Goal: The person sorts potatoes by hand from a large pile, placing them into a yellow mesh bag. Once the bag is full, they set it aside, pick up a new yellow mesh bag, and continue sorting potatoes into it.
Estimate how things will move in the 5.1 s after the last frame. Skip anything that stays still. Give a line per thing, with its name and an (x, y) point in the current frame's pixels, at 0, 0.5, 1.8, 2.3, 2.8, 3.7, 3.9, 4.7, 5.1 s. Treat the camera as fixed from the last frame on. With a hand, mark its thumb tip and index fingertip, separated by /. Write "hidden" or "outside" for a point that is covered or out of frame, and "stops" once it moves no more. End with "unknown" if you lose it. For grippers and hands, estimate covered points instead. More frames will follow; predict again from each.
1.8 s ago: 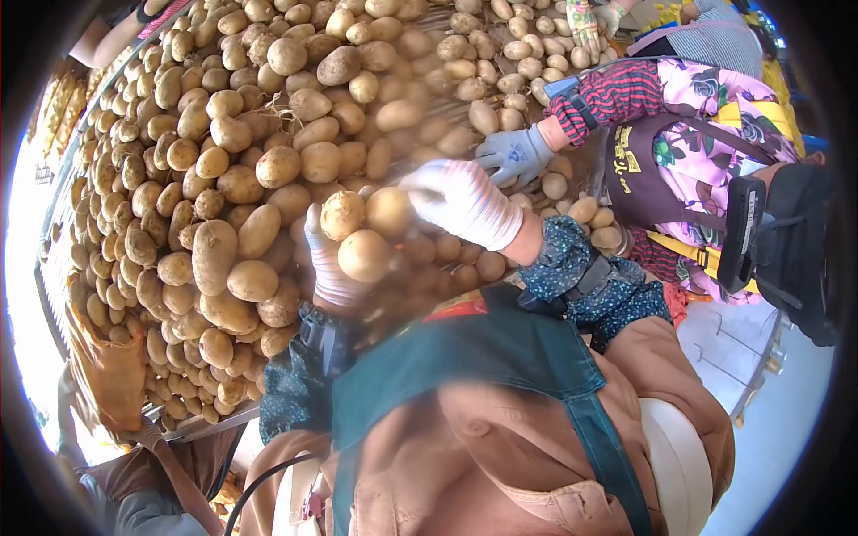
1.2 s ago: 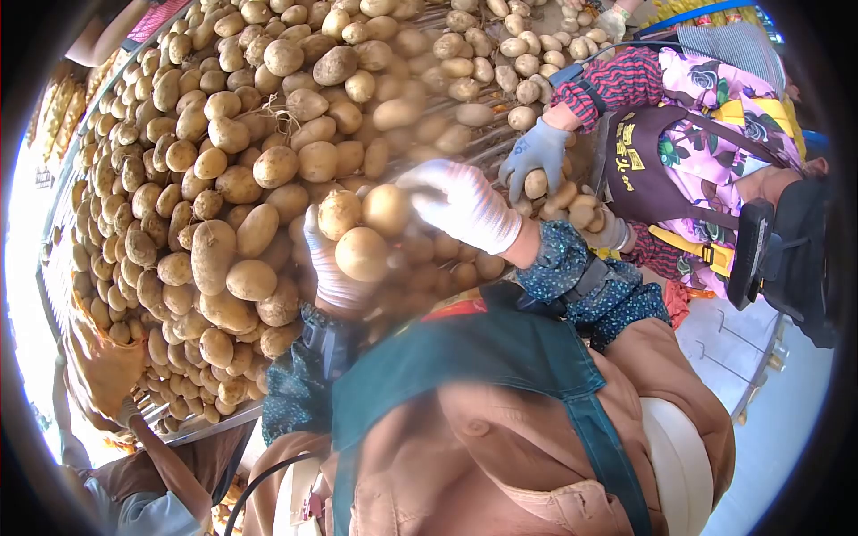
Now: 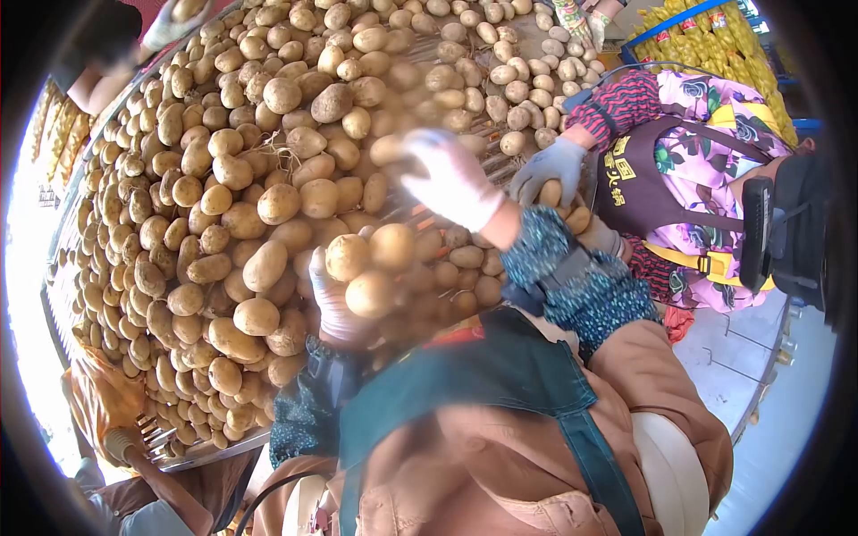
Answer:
handful of round potatoes: (370, 267) (369, 263) (530, 307) (605, 323) (615, 313) hidden hidden hidden hidden
pair of potatoes: hidden hidden (557, 291) (610, 331) (599, 323) hidden hidden hidden hidden
left hand: (310, 248)/(378, 232) (315, 246)/(373, 231) (513, 285)/(547, 285) (609, 296)/(615, 311) (621, 301)/(612, 310) (412, 278)/(394, 259) (355, 230)/(319, 199) (346, 227)/(324, 210) (334, 213)/(309, 198)
right hand: (404, 175)/(407, 152) (382, 167)/(404, 135) (583, 274)/(554, 271) (628, 324)/(619, 315) (618, 312)/(603, 309) (543, 328)/(537, 316) (514, 322)/(506, 313) (431, 282)/(420, 271) (431, 271)/(424, 262)

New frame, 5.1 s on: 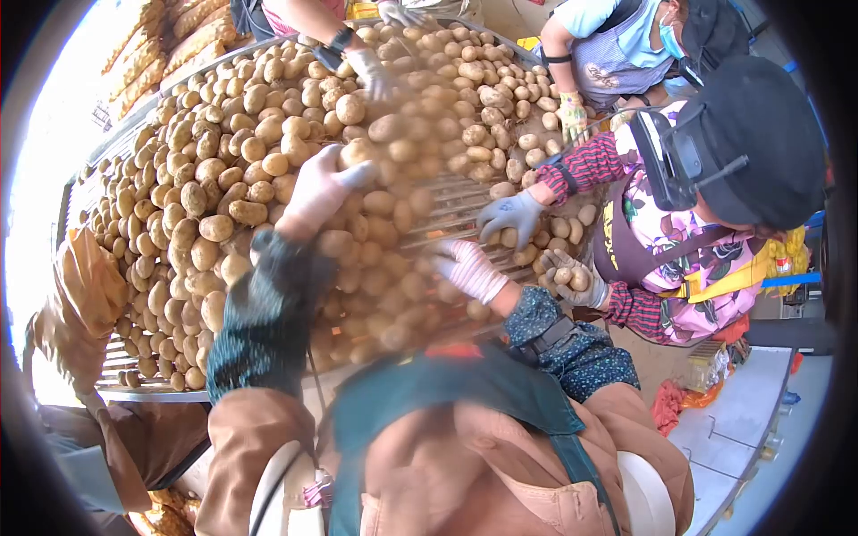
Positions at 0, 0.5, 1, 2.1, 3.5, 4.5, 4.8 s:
handful of round potatoes: (359, 157) (335, 266) (345, 247) (362, 259) (365, 268) (398, 256) (397, 260)
left hand: (375, 163)/(358, 161) (301, 242)/(342, 242) (308, 222)/(360, 223) (325, 228)/(373, 221) (323, 232)/(377, 234) (359, 222)/(416, 232) (354, 226)/(411, 235)
right hand: (430, 262)/(425, 257) (352, 180)/(378, 161) (342, 190)/(364, 169) (402, 244)/(408, 222) (411, 221)/(399, 190) (442, 264)/(436, 236) (447, 278)/(442, 250)

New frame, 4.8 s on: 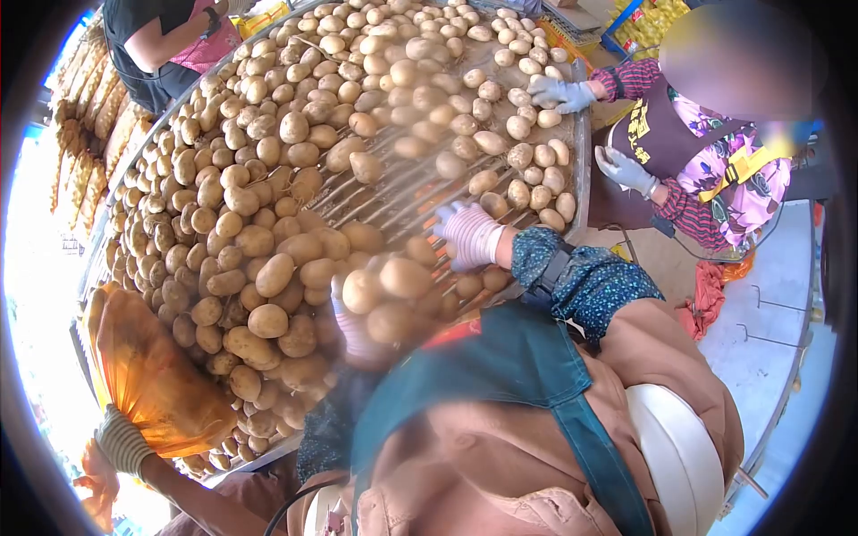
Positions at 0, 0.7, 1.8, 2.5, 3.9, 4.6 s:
handful of round potatoes: (386, 295) (384, 303) (516, 314) (629, 314) hidden hidden
pair of potatoes: hidden hidden (587, 326) (640, 330) hidden hidden
handful of rough potatoes: hidden hidden hidden hidden (496, 180) (508, 218)
left hand: (323, 278)/(391, 258) (331, 277)/(385, 269) (489, 277)/(534, 275) (636, 281)/(638, 293) (438, 232)/(434, 216) (490, 228)/(486, 205)
right hand: (457, 263)/(442, 233) (439, 213)/(440, 185) (613, 315)/(559, 277) (655, 322)/(638, 307) (491, 196)/(503, 169) (495, 245)/(504, 197)

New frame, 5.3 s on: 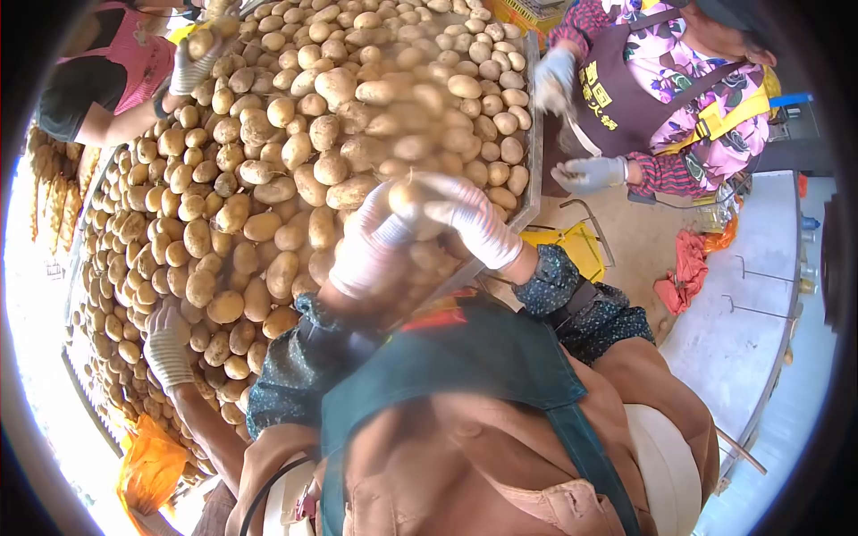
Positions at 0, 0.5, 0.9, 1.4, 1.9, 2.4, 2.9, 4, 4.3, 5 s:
handful of rough potatoes: (405, 200) (400, 205) (314, 230) (313, 219) (312, 206) (328, 262) (326, 266) (293, 268) (314, 276) (519, 267)
pair of large potatoes: hidden hidden hidden hidden hidden hidden hidden hidden (403, 218) (575, 276)
left hand: (422, 209)/(448, 183) (414, 212)/(418, 204) (320, 214)/(328, 209) (338, 182)/(325, 149) (278, 173)/(318, 161) (278, 255)/(319, 226) (270, 256)/(313, 226) (241, 275)/(273, 240) (261, 281)/(291, 245) (491, 233)/(523, 237)
right hand: (426, 214)/(414, 179) (422, 217)/(421, 199) (415, 174)/(401, 156) (370, 153)/(367, 118) (419, 170)/(407, 143) (352, 272)/(332, 216) (345, 235)/(338, 211) (366, 240)/(351, 220) (390, 195)/(371, 191) (592, 252)/(566, 249)

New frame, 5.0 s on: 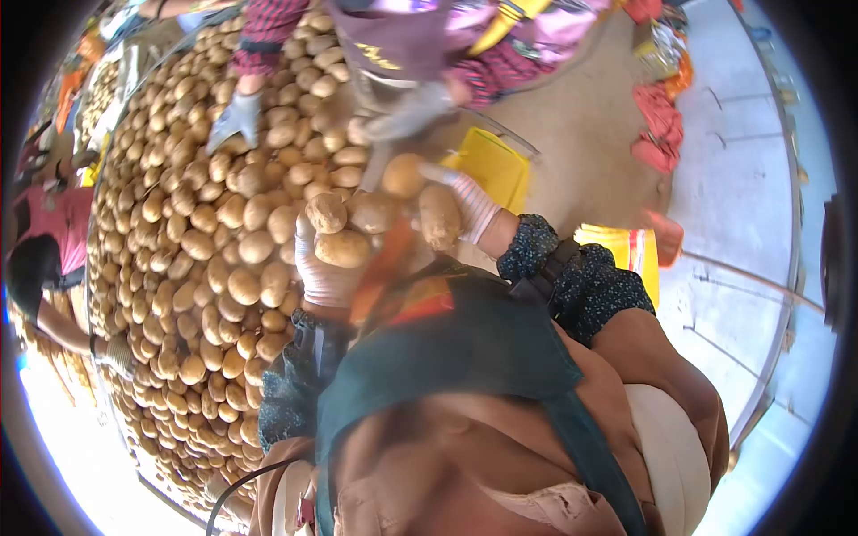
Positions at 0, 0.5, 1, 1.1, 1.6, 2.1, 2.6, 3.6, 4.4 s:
handful of rough potatoes: (347, 226) (452, 195) hidden hidden hidden hidden hidden hidden hidden
pair of large potatoes: (425, 200) (513, 207) hidden hidden hidden hidden hidden hidden hidden
pair of round potatoes: hidden hidden hidden hidden hidden (242, 199) (249, 201) (264, 204) (324, 212)
left hand: (296, 214)/(336, 196) (429, 169)/(449, 174) (409, 201)/(408, 193) (359, 216)/(366, 209) (272, 263)/(242, 239) (180, 291)/(196, 261) (186, 303)/(198, 293) (241, 288)/(237, 278) (212, 273)/(247, 244)
right hand: (423, 165)/(402, 176) (521, 181)/(504, 187) (473, 174)/(465, 180) (448, 177)/(440, 177) (250, 230)/(237, 208) (243, 174)/(236, 180) (258, 217)/(242, 216) (261, 177)/(246, 192) (326, 171)/(288, 210)

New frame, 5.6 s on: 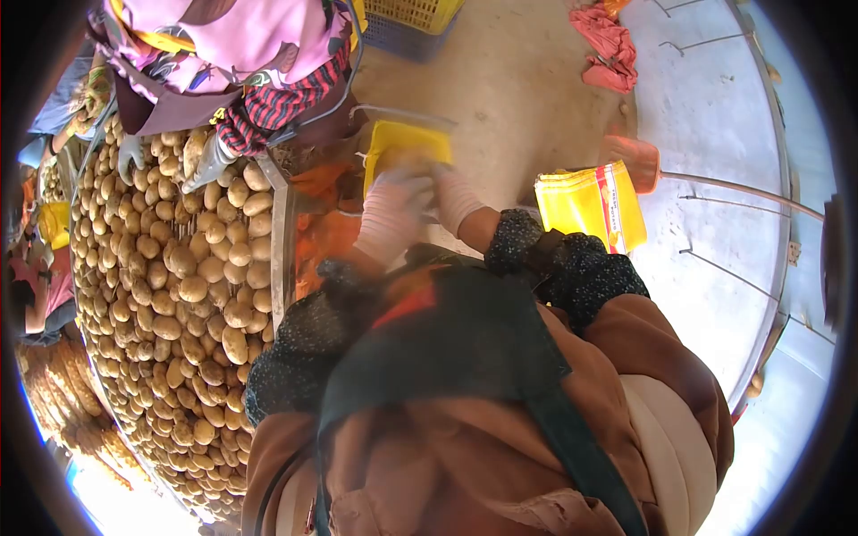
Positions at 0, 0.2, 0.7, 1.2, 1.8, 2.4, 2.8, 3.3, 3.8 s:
pair of oval potatoes: hidden hidden hidden (217, 354) (218, 398) (200, 403) (196, 403) (198, 397) (235, 327)
pair of round potatoes: hidden hidden hidden hidden hidden (186, 293) (159, 280) (158, 320) (249, 251)
left hand: (428, 197)/(428, 178) (375, 211)/(380, 202) (292, 310)/(286, 296) (227, 365)/(207, 351) (191, 398)/(197, 374) (179, 405)/(182, 379) (178, 405)/(180, 379) (179, 397)/(183, 373) (197, 315)/(225, 287)
right hand: (421, 167)/(418, 162) (428, 171)/(424, 168) (317, 226)/(312, 219) (231, 329)/(209, 312) (186, 372)/(180, 359) (199, 305)/(174, 283) (146, 274)/(158, 277) (140, 278)/(143, 315) (265, 204)/(234, 236)

